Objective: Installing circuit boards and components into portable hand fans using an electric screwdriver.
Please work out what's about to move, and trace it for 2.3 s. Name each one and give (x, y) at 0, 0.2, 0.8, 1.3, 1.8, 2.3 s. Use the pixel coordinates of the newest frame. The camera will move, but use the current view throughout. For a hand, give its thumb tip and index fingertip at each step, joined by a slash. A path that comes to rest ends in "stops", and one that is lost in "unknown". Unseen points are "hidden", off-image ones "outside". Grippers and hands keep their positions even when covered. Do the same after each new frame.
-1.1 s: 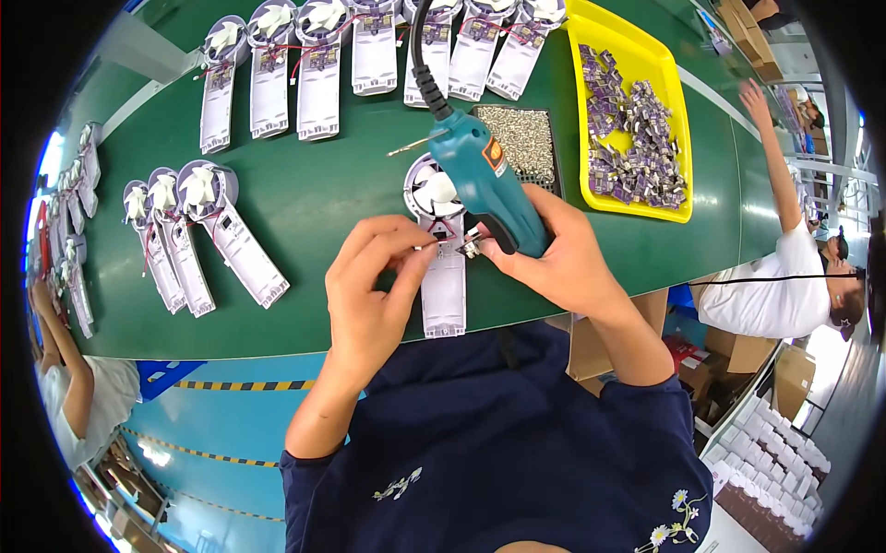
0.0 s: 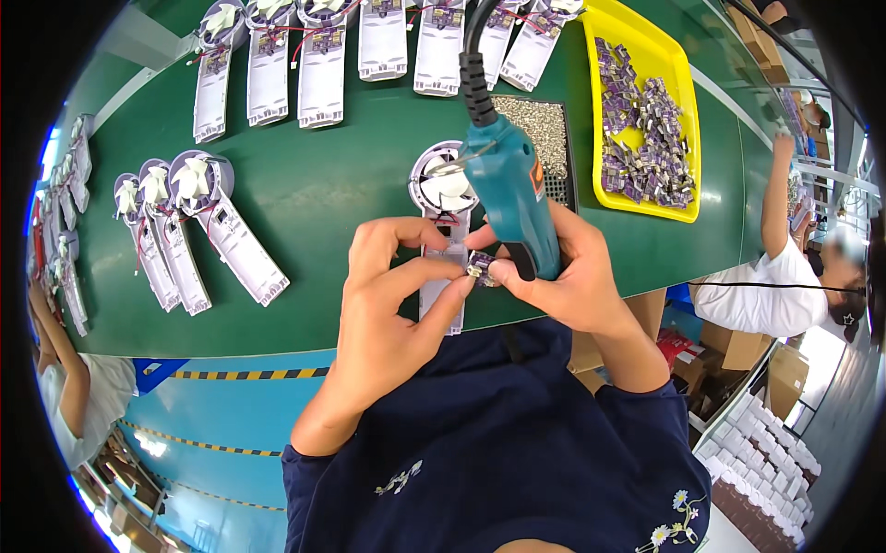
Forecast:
teal electric screwdriver: (509, 191) (541, 223) (546, 198) (485, 186) (473, 195) (470, 209)
small purple circuit board: (482, 267) (485, 265) (482, 254) (454, 241) (447, 242) hidden
left hand: (460, 284)/(452, 264) (466, 283)/(460, 271) (451, 279)/(436, 226) (428, 228)/(432, 211) (416, 225)/(423, 209) (417, 231)/(424, 214)
right hand: (497, 265)/(497, 220) (498, 282)/(516, 227) (496, 260)/(513, 230) (467, 248)/(481, 213) (459, 249)/(480, 213) (466, 256)/(487, 219)

